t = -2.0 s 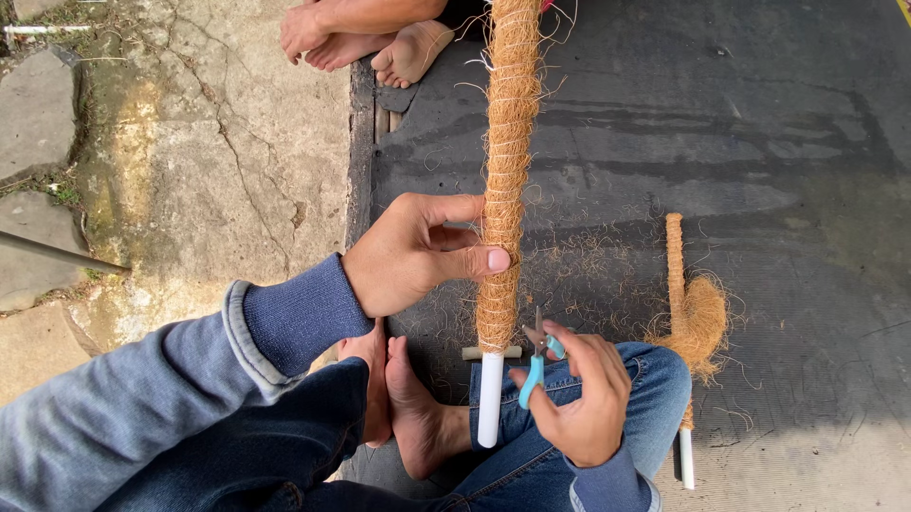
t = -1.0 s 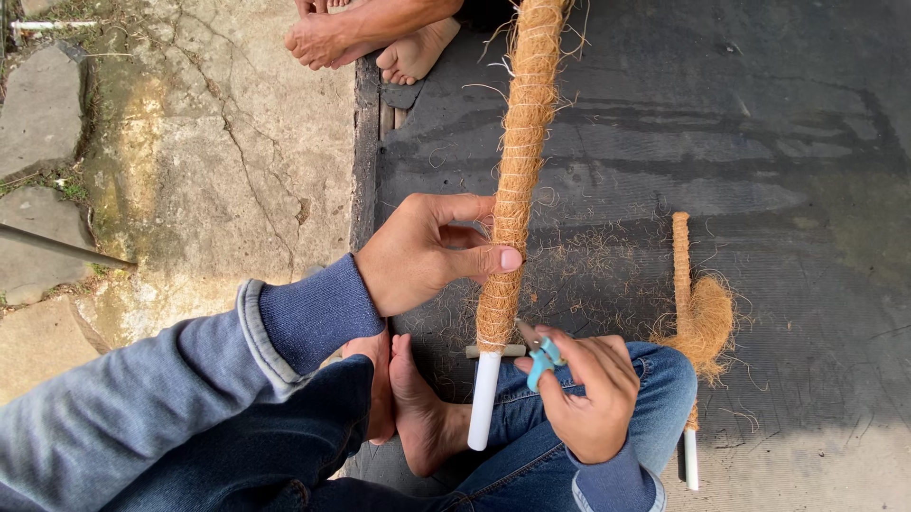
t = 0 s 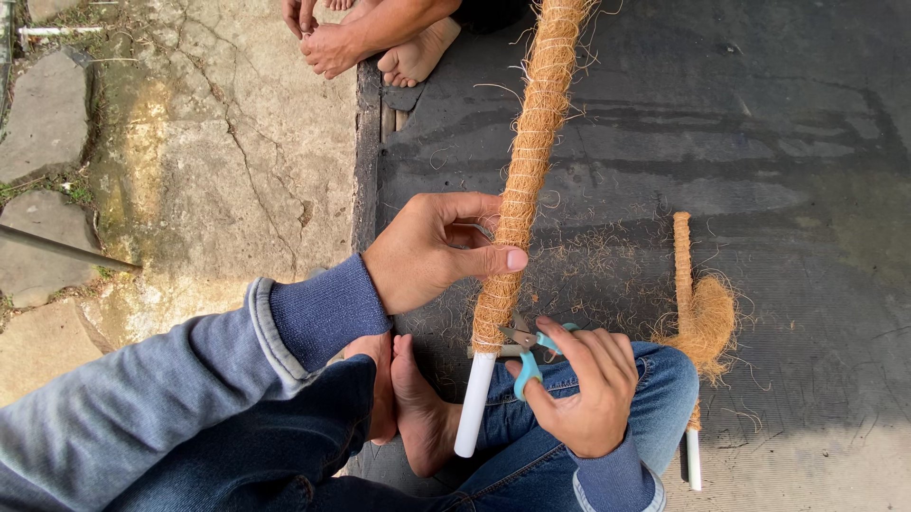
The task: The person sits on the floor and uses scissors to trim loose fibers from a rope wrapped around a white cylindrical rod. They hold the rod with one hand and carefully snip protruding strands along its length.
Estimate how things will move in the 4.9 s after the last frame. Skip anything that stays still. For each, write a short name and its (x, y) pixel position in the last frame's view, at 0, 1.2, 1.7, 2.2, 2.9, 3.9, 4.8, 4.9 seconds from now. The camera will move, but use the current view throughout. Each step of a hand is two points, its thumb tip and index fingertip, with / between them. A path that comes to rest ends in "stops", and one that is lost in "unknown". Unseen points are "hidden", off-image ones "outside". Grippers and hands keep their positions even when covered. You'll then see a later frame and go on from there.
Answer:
large coir-wrapped white rod: (524, 185) (518, 203) (515, 208) (516, 215) (516, 220) (499, 210) (569, 166) (569, 163)
small blue-handled scissors: (527, 347) (524, 366) (514, 364) (513, 356) (513, 362) (515, 358) (557, 328) (559, 328)
left hand: (520, 263)/(527, 221) (505, 267)/(526, 247) (504, 269)/(526, 245) (505, 275)/(527, 253) (507, 279)/(528, 257) (500, 288)/(501, 242) (403, 288)/(430, 221) (451, 262)/(478, 186)
right hand: (522, 362)/(546, 322) (499, 386)/(525, 342) (510, 373)/(519, 341) (495, 376)/(518, 333) (493, 378)/(514, 336) (473, 388)/(484, 358) (513, 340)/(522, 312) (512, 342)/(519, 314)

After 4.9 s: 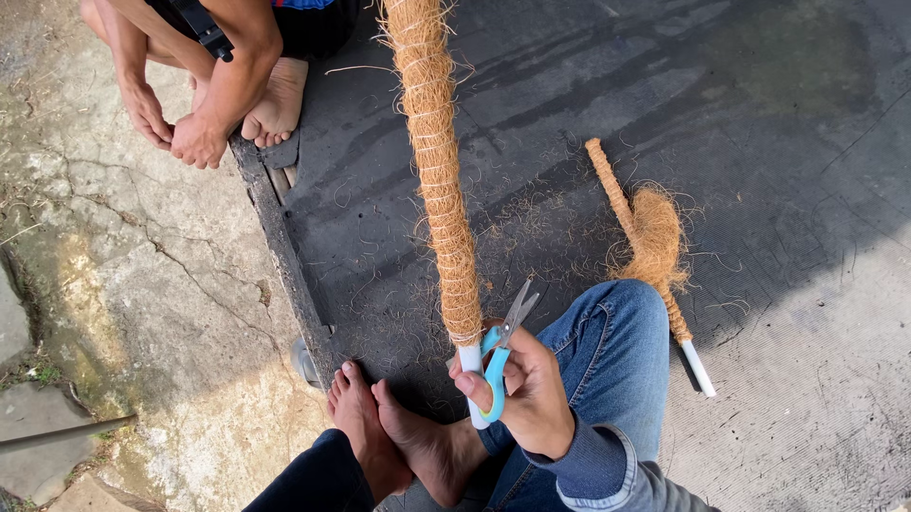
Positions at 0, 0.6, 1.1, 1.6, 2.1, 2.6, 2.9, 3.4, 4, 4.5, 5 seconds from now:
large coir-wrapped white rod: (438, 178) (318, 226) (267, 246) (255, 252) (236, 244) (223, 238) (208, 245) (200, 245) (192, 243) (191, 238) (184, 237)
small blue-handled scissors: (503, 341) (451, 378) (429, 387) (414, 388) (411, 394) (400, 390) (405, 401) (413, 389) (370, 399) (394, 392) (367, 382)
left hand: (275, 401)/(281, 299) (326, 319)/(351, 276) (288, 320)/(330, 285) (271, 317)/(315, 283) (258, 309)/(298, 283) (249, 312)/(278, 283) (242, 309)/(260, 285) (237, 309)/(249, 281) (241, 303)/(233, 274) (240, 297)/(225, 249) (225, 334)/(225, 262)
right hand: (461, 379)/(460, 345) (420, 440)/(418, 399) (424, 405)/(412, 352) (408, 390)/(389, 354) (404, 424)/(394, 354) (408, 395)/(382, 358) (401, 426)/(392, 362) (408, 402)/(396, 359) (378, 421)/(364, 365) (389, 421)/(388, 360) (387, 403)/(366, 351)

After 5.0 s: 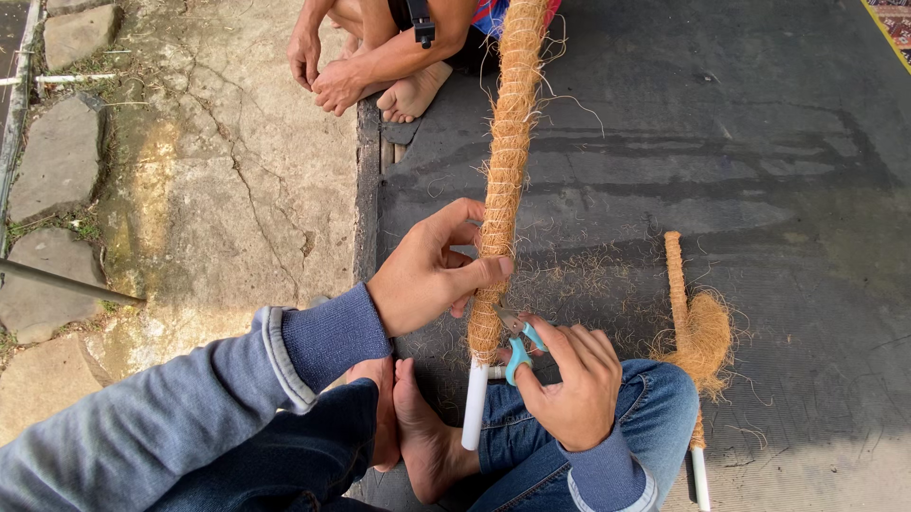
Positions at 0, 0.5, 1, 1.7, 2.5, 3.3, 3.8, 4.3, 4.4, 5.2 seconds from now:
large coir-wrapped white rod: (500, 210) (504, 205) (499, 201) (489, 195) (476, 184) (476, 183) (464, 168) (467, 163) (469, 162) (503, 182)
small blue-handled scissors: (518, 337) (526, 359) (535, 345) (530, 334) (519, 350) (497, 337) (512, 326) (512, 322) (509, 322) (523, 318)
left hand: (506, 270)/(501, 231) (508, 255)/(505, 222) (505, 253)/(497, 217) (508, 255)/(493, 213) (504, 239)/(474, 199) (500, 235)/(475, 188) (489, 224)/(461, 152) (475, 209)/(467, 138) (475, 211)/(467, 141) (503, 245)/(512, 170)
right hand: (523, 356)/(530, 317) (509, 377)/(532, 330) (514, 364)/(532, 325) (529, 347)/(535, 315) (514, 359)/(526, 327) (487, 361)/(510, 306) (503, 338)/(518, 299) (504, 348)/(523, 303) (502, 348)/(519, 304) (520, 336)/(534, 292)

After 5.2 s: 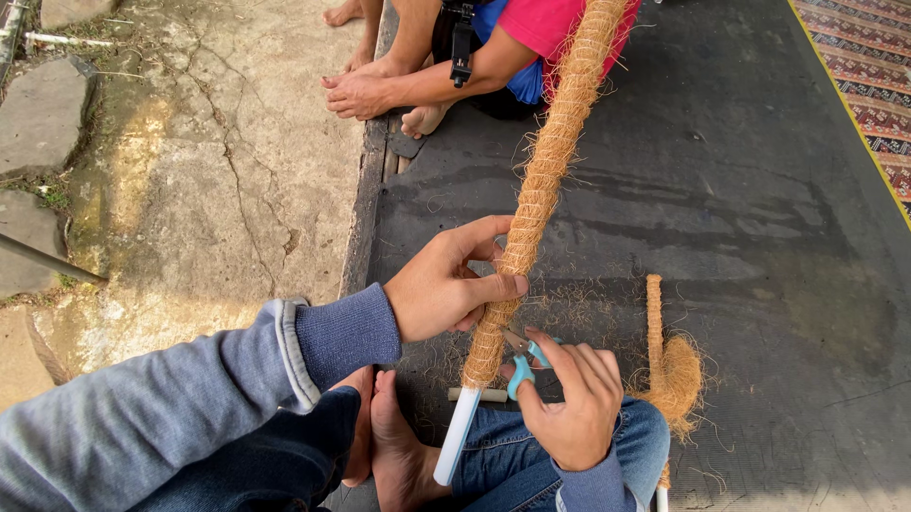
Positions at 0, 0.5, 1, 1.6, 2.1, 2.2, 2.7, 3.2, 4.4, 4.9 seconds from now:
large coir-wrapped white rod: (525, 235) (533, 232) (535, 235) (523, 237) (544, 247) (544, 245) (536, 243) (538, 243) (536, 250) (538, 252)
small blue-handled scissors: (522, 354) (577, 382) (537, 382) (574, 404) (530, 377) (536, 377) (525, 375) (530, 375) (524, 360) (522, 379)
left hand: (521, 292)/(532, 224) (523, 294)/(537, 230) (523, 294)/(539, 233) (515, 294)/(531, 239) (524, 312)/(552, 254) (521, 310)/(549, 254) (514, 315)/(548, 257) (517, 313)/(541, 254) (517, 314)/(539, 263) (518, 317)/(550, 261)
right hand: (518, 371)/(536, 333) (543, 370)/(571, 344) (519, 391)/(539, 357) (562, 412)/(583, 372) (539, 401)/(549, 351) (540, 388)/(546, 348) (513, 395)/(535, 349) (512, 394)/(540, 352) (527, 379)/(540, 343) (506, 396)/(531, 351)

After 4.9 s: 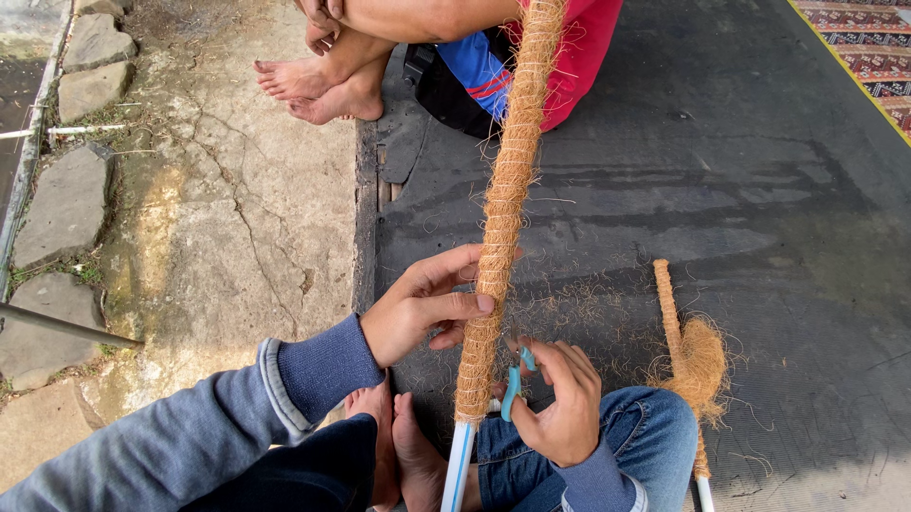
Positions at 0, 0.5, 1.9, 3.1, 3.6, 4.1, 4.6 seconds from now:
large coir-wrapped white rod: (500, 243) (497, 246) (495, 244) (489, 245) (485, 251) (485, 249) (469, 242)
small blue-handled scissors: (515, 367) (516, 368) (508, 378) (529, 379) (497, 390) (496, 429) (508, 412)
left hand: (488, 305)/(515, 251) (485, 305)/(516, 253) (484, 301)/(516, 252) (476, 299)/(511, 249) (471, 302)/(509, 253) (468, 301)/(508, 249) (470, 293)/(503, 252)
right hand: (504, 386)/(520, 339) (502, 392)/(513, 350) (504, 383)/(510, 346) (501, 387)/(516, 354) (487, 400)/(498, 360) (473, 459)/(490, 399) (486, 456)/(497, 403)

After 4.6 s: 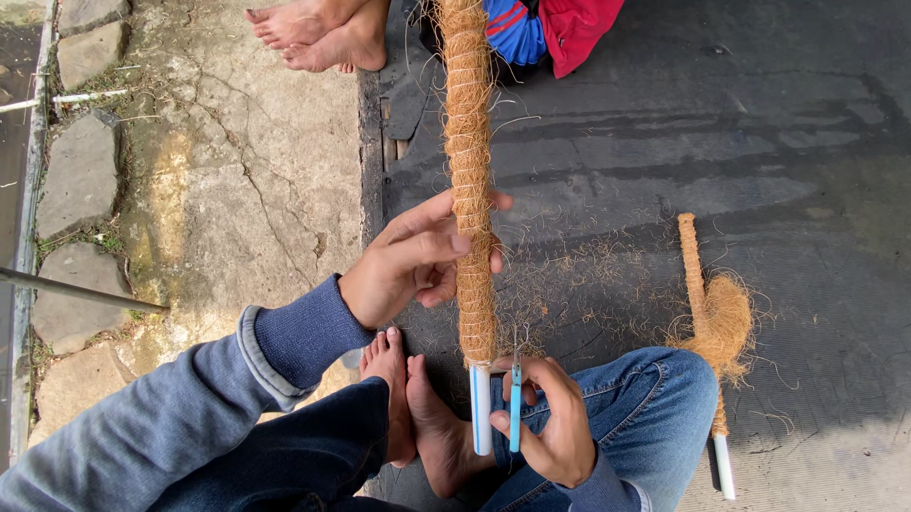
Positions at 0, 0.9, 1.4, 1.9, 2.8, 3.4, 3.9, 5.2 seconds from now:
large coir-wrapped white rod: (470, 192) (382, 153) (440, 145) (501, 137) (548, 176) (405, 124) (435, 143) (452, 148)
small blue-handled scissors: (515, 373) (442, 385) (455, 387) (469, 390) (530, 346) (487, 344) (487, 341) (496, 335)
left hand: (468, 246)/(507, 201) (413, 315)/(437, 270) unknown
right hand: (492, 416)/(503, 363) (434, 402)/(434, 369) unknown

